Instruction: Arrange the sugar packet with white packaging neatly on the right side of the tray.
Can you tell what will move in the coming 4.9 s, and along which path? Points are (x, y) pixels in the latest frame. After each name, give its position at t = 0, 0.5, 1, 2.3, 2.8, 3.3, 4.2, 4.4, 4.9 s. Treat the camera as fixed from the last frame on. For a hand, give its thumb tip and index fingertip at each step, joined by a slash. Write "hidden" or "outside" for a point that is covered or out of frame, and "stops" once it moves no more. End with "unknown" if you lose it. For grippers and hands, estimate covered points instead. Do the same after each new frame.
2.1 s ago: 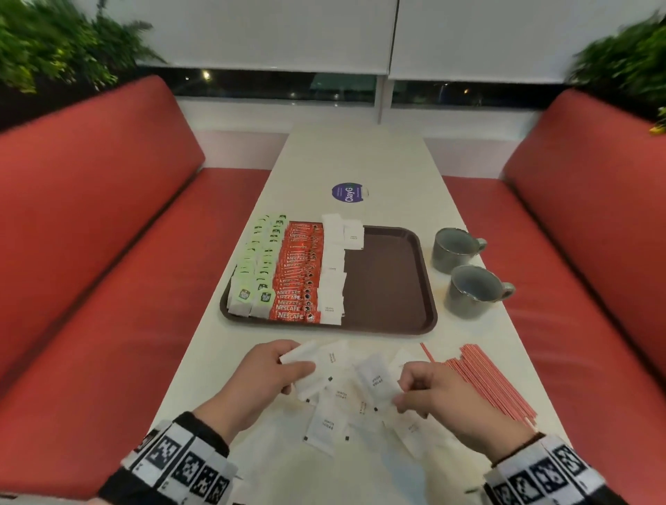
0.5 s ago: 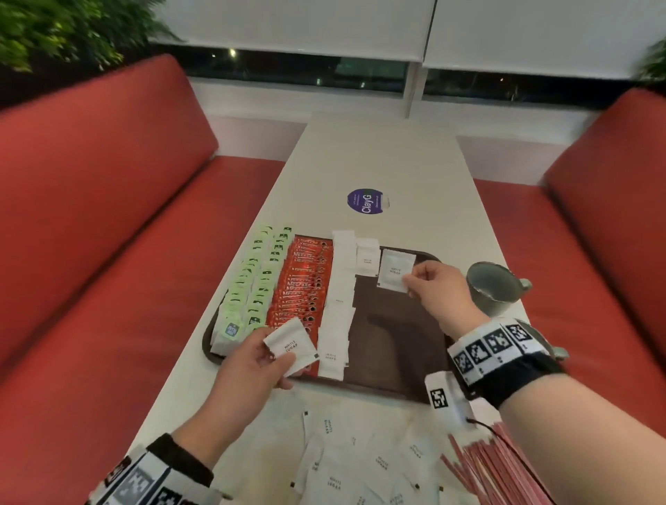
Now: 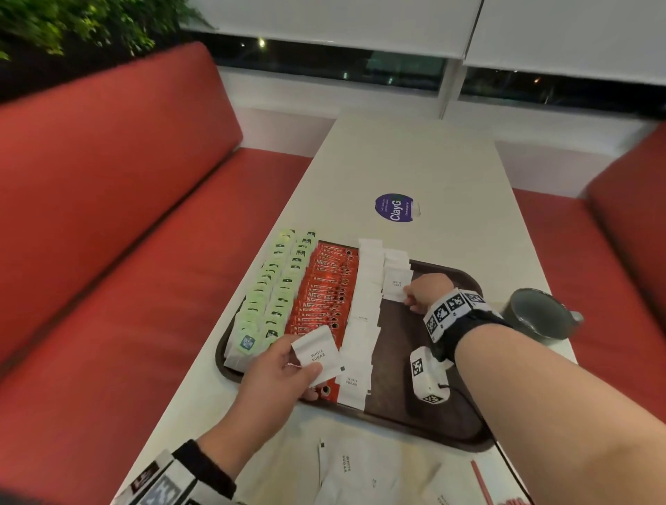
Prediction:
white sugar packet: (317, 354) (325, 341) (390, 294) (396, 301) (396, 301) (396, 301) hidden hidden hidden
white sugar packet: hidden hidden hidden hidden (318, 426) (359, 426) (399, 297) (397, 293) hidden
white sugar packet: hidden hidden hidden hidden hidden (336, 420) (326, 344) (320, 350) (323, 342)
left hand: (320, 364)/(317, 343) (328, 351)/(325, 327) (328, 352)/(323, 333) (344, 457)/(352, 422) (326, 428)/(330, 414) (367, 445)/(373, 397) (312, 343)/(329, 336) (305, 349)/(322, 342) (309, 341)/(324, 336)
right hand: (408, 286)/(408, 286) (384, 283)/(384, 290) (402, 298)/(401, 301) outside outside (371, 428)/(380, 449) (411, 296)/(410, 294) (410, 293)/(408, 293) (377, 289)/(374, 294)

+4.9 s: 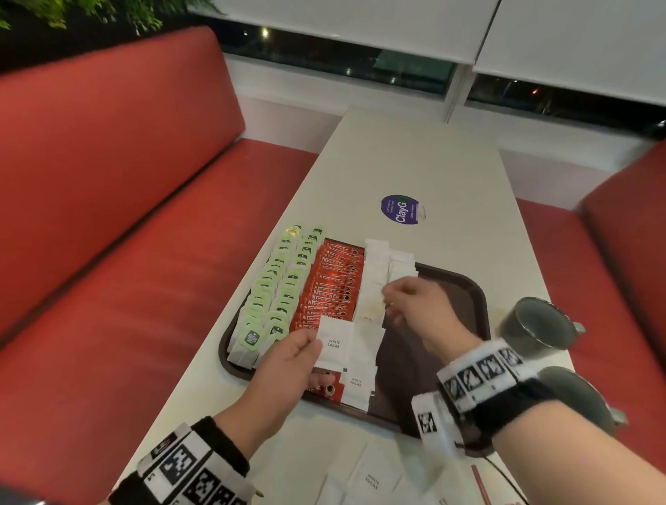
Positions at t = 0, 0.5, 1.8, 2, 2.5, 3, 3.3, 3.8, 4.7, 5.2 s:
white sugar packet: (334, 343) (395, 306) (408, 323) (408, 323) (408, 323) (408, 323) (408, 323) (408, 323) hidden hidden
white sugar packet: outside outside outside outside outside outside outside outside (402, 309) (401, 310)
white sugar packet: hidden hidden hidden hidden hidden hidden (344, 465) (349, 458) (329, 351) (345, 357)
left hand: (318, 341)/(334, 336) (336, 342)/(344, 337) outside/(359, 464) outside/(365, 465) (336, 478)/(348, 464) (354, 449)/(364, 443) (343, 443)/(352, 429) (351, 445)/(362, 423) (332, 362)/(334, 335) (339, 361)/(339, 333)
right hand: (387, 291)/(385, 296) (407, 306)/(410, 315) outside outside outside (375, 500)/(385, 487) (407, 504)/outside outside/(385, 503) (416, 315)/(416, 313) (378, 312)/(377, 321)

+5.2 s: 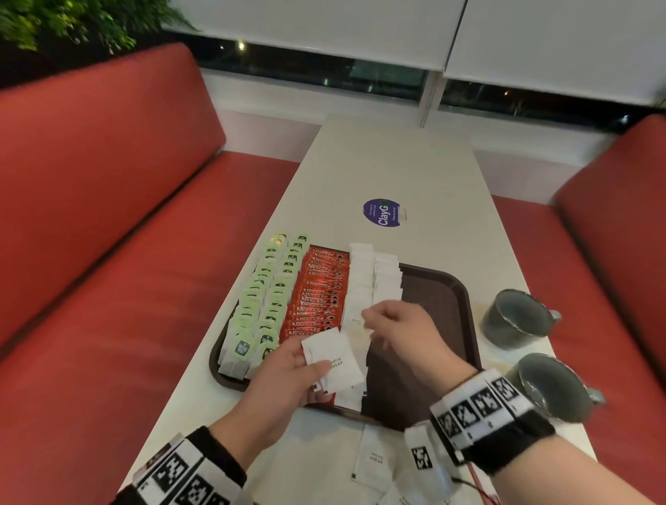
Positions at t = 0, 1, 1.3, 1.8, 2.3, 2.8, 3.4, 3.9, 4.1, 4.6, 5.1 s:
white sugar packet: (333, 359) (407, 321) (394, 315) (385, 319) (389, 311) (389, 311) hidden hidden hidden hidden hidden
white sugar packet: hidden (331, 351) (326, 349) (324, 350) (340, 353) (350, 348) (387, 323) (387, 323) hidden hidden hidden
white sugar packet: hidden hidden hidden hidden hidden (322, 358) (321, 351) (346, 362) (365, 350) (388, 330) (390, 337)
left hand: (328, 364)/(327, 336) (324, 349)/(334, 332) (318, 349)/(326, 331) (316, 349)/(323, 332) (322, 347)/(334, 336) (319, 346)/(329, 337) (312, 345)/(319, 337) (333, 351)/(345, 344) (342, 354)/(347, 346) (326, 357)/(327, 352) (337, 413)/(340, 407)
right hand: (364, 313)/(363, 322) (416, 321)/(421, 325) (405, 318)/(408, 318) (401, 309)/(400, 309) (351, 349)/(356, 354) (358, 345)/(368, 351) (401, 323)/(399, 327) (353, 356)/(358, 360) (375, 347)/(381, 355) (403, 331)/(401, 337) (447, 430)/(447, 422)

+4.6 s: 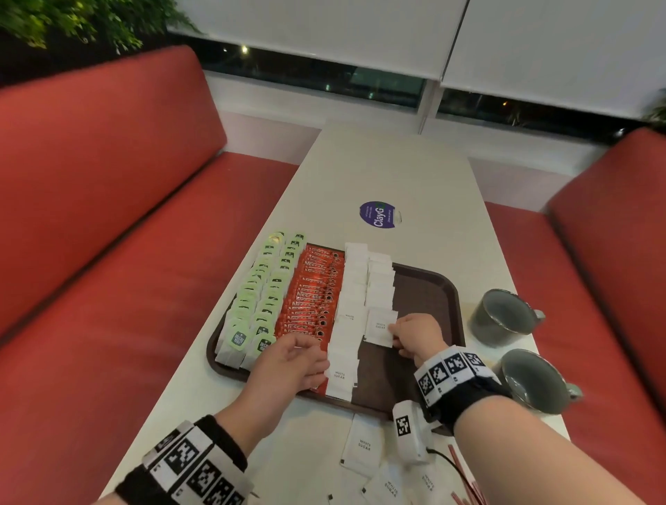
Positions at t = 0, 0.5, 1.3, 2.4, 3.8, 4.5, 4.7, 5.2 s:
white sugar packet: hidden hidden hidden (382, 488) (374, 332) (374, 332) (374, 332) hidden
white sugar packet: hidden outside outside (318, 471) (321, 371) (332, 388) (334, 358) (384, 337)
left hand: (319, 347)/(320, 343) (327, 400)/(331, 394) outside/(351, 466) (317, 462)/(316, 459) (315, 372)/(320, 361) (347, 392)/(342, 392) (330, 362)/(330, 356) (314, 355)/(310, 342)
right hand: (394, 327)/(392, 333) (431, 415)/(431, 408) (384, 488)/(399, 454) (381, 461)/(390, 470) (364, 321)/(365, 321) (342, 392)/(344, 391) (346, 361)/(351, 348) (392, 344)/(394, 351)

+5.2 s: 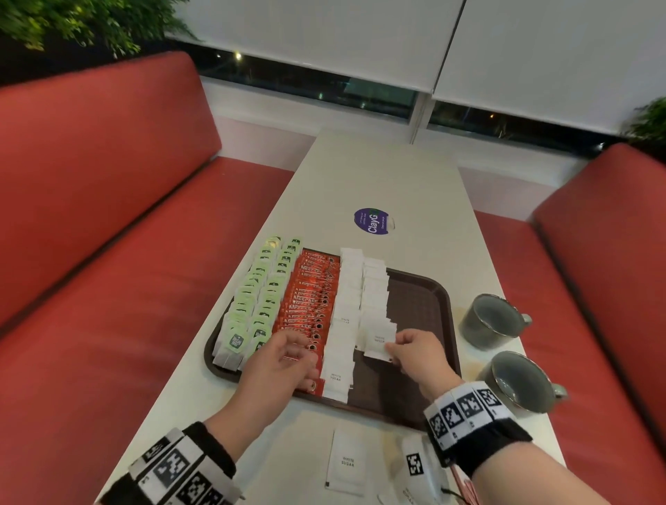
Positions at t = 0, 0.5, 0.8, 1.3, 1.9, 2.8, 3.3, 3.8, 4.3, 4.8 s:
white sugar packet: (348, 461) (348, 461) (348, 461) (355, 468) (338, 477) (328, 381) (333, 378) (373, 358) (371, 364) (369, 366)
white sugar packet: hidden (405, 498) (405, 498) (407, 503) (401, 494) (375, 342) (370, 357) hidden hidden hidden
left hand: (312, 356)/(309, 344) (294, 372)/(292, 363) (307, 395)/(307, 392) (353, 461)/(354, 425) (332, 452)/(341, 450) (319, 363)/(325, 365) (327, 368)/(332, 361) (341, 360)/(340, 343) (331, 371)/(331, 361) (352, 399)/(353, 393)
right hand: (386, 346)/(389, 353) (377, 345)/(383, 355) (406, 365)/(414, 378) outside/(427, 471) (403, 504)/(404, 481) (386, 353)/(388, 349) (380, 355)/(388, 364) (377, 361)/(384, 368) (383, 368)/(384, 377) (413, 355)/(421, 371)

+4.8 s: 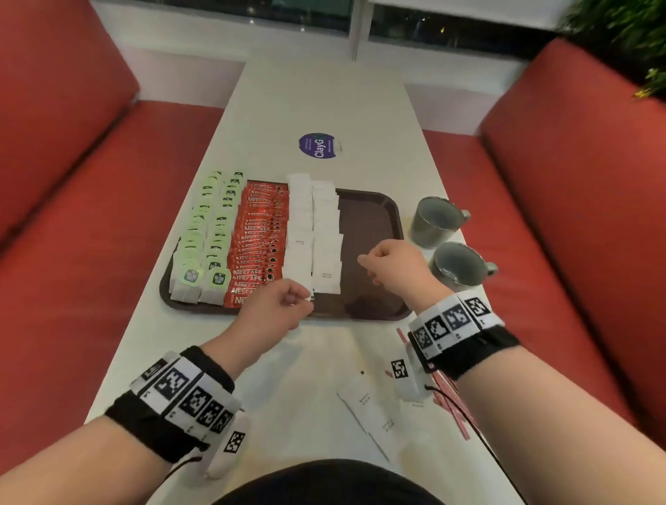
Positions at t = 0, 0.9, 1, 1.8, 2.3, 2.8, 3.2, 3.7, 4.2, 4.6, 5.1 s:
white sugar packet: hidden hidden hidden (362, 309) (326, 285) (325, 286) hidden hidden hidden hidden hidden
white sugar packet: (360, 398) (374, 405) (370, 401) (298, 326) (260, 293) (287, 282) (330, 281) (328, 289) stops
left hand: (310, 302)/(310, 296) (358, 401)/(382, 376) (360, 400)/(375, 375) (292, 316)/(289, 333) (250, 290)/(251, 303) (277, 277)/(275, 287) (304, 279)/(308, 273) (286, 288)/(294, 286) (303, 286)/(304, 277) (362, 362)/(365, 343) (374, 427)/(397, 404)
right hand: (362, 255)/(370, 267) (414, 392)/(387, 374) (412, 386)/(392, 380) (372, 321)/(382, 322) (338, 288)/(342, 287) (326, 265)/(327, 269) (335, 280)/(338, 283) (332, 287)/(338, 278) (358, 270)/(368, 267) (457, 384)/(460, 376) (404, 425)/(394, 393)

